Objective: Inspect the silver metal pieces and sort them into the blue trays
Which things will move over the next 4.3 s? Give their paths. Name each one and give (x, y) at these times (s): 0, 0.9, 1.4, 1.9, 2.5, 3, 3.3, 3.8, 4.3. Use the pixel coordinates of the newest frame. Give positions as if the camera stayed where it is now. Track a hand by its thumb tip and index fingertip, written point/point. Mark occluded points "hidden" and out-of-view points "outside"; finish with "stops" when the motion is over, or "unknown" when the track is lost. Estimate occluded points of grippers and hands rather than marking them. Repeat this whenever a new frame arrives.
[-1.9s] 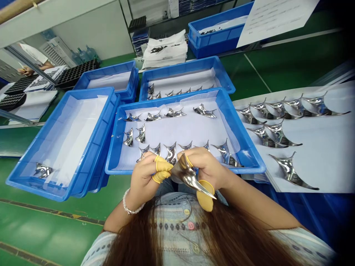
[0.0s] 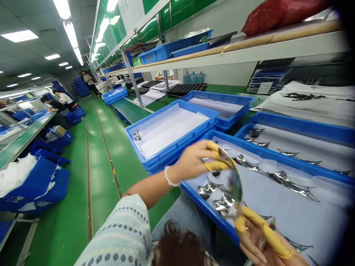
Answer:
silver pointed metal piece: (234, 180) (141, 145) stops
silver pointed metal piece: (220, 165) (220, 165) (215, 168) (251, 191) (278, 246) outside outside outside outside
left hand: (227, 166)/(224, 166) (166, 134)/(164, 133) (218, 168)/(218, 167) (255, 182)/(253, 184) (287, 233)/(273, 228) (241, 217)/(238, 216) (228, 233)/(229, 235) (215, 265)/outside (224, 259)/(225, 264)
right hand: (256, 226)/(240, 221) (293, 245)/(271, 237) unknown

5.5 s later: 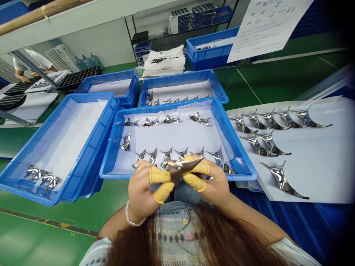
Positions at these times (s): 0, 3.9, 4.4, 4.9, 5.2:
silver pointed metal piece: (181, 169) (65, 176) stops
silver pointed metal piece: (126, 142) hidden (176, 166) (181, 177) (182, 178)
thin pen with blue end: (208, 177) hidden hidden (200, 188) (201, 188)
left hand: (172, 181)/(169, 181) (171, 161)/(173, 154) (164, 190)/(163, 181) (170, 198)/(164, 193) (168, 197)/(165, 191)

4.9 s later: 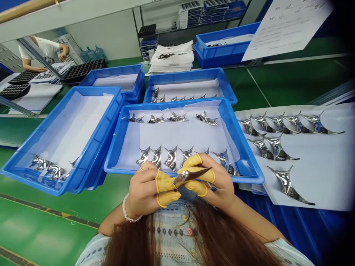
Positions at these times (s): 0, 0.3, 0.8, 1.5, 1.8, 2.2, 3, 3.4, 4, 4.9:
silver pointed metal piece: (187, 176) (188, 177) (179, 172) (175, 167) (176, 165) (185, 165) (181, 165) (151, 161) (163, 165) (191, 182)
thin pen with blue end: (213, 188) (214, 188) (215, 186) (207, 175) (209, 174) hidden hidden hidden hidden hidden
left hand: (180, 196)/(174, 190) (179, 195)/(174, 189) (172, 179)/(169, 178) (169, 164)/(169, 164) (165, 159)/(168, 167) (164, 179)/(173, 186) (171, 181)/(168, 180) (159, 163)/(157, 176) (156, 169)/(157, 179) (176, 199)/(172, 194)
right hand: (188, 185)/(182, 179) (189, 187)/(182, 180) (192, 184)/(184, 182) (188, 179)/(185, 188) (186, 181)/(187, 186) (194, 172)/(190, 178) (189, 182)/(188, 189) (199, 193)/(185, 196) (195, 185)/(184, 185) (189, 180)/(180, 178)

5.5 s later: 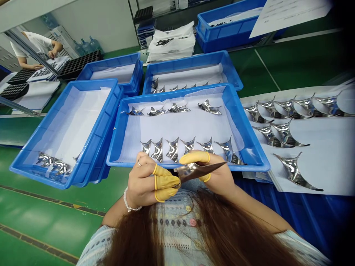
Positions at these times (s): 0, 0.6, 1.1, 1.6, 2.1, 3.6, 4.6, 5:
silver pointed metal piece: (192, 171) (193, 166) (189, 162) (187, 166) (184, 170) (163, 148) (131, 152) (130, 152)
silver pointed metal piece: (209, 107) (209, 107) (209, 107) (209, 107) (209, 107) (209, 107) (203, 105) (200, 102)
left hand: (180, 190)/(176, 183) (181, 191)/(176, 182) (177, 186)/(171, 180) (168, 178)/(167, 173) (169, 175)/(168, 171) (153, 147)/(155, 146) (128, 144)/(131, 146) (145, 142)/(148, 138)
right hand: (189, 169)/(180, 166) (189, 170)/(179, 165) (180, 170)/(182, 172) (186, 173)/(183, 174) (190, 181)/(188, 184) (173, 160)/(172, 159) (202, 109)/(204, 105) (193, 103)/(196, 100)

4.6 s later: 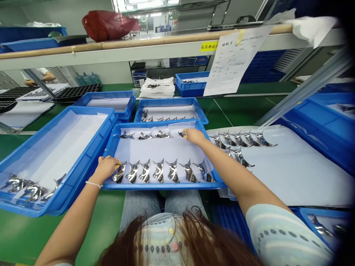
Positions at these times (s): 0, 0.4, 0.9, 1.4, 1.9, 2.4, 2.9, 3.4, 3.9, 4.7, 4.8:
silver pointed metal piece: (183, 134) (180, 131) (151, 154) (163, 165) (167, 168) (170, 171) (168, 172) (164, 171) (160, 166) (162, 166) (163, 166)
thin pen with blue end: hidden hidden (181, 165) (193, 167) (195, 173) (198, 174) (197, 178) (196, 185) (189, 168) (186, 172) (185, 172)
left hand: (117, 165)/(120, 167) (135, 162)/(138, 159) (154, 159)/(158, 163) (162, 182)/(159, 184) (162, 184)/(159, 185) (161, 181)/(161, 181) (162, 182)/(162, 179) (164, 185)/(162, 183) (158, 181)/(154, 190) (157, 172)/(157, 184) (156, 171)/(157, 184)
right hand: (182, 137)/(183, 133) (175, 131)/(177, 130) (163, 169)/(162, 169) (175, 170)/(171, 167) (173, 174)/(173, 176) (174, 176)/(173, 174) (175, 179)/(174, 174) (173, 183)/(171, 178) (174, 170)/(168, 172) (173, 180)/(171, 185) (172, 180)/(173, 184)

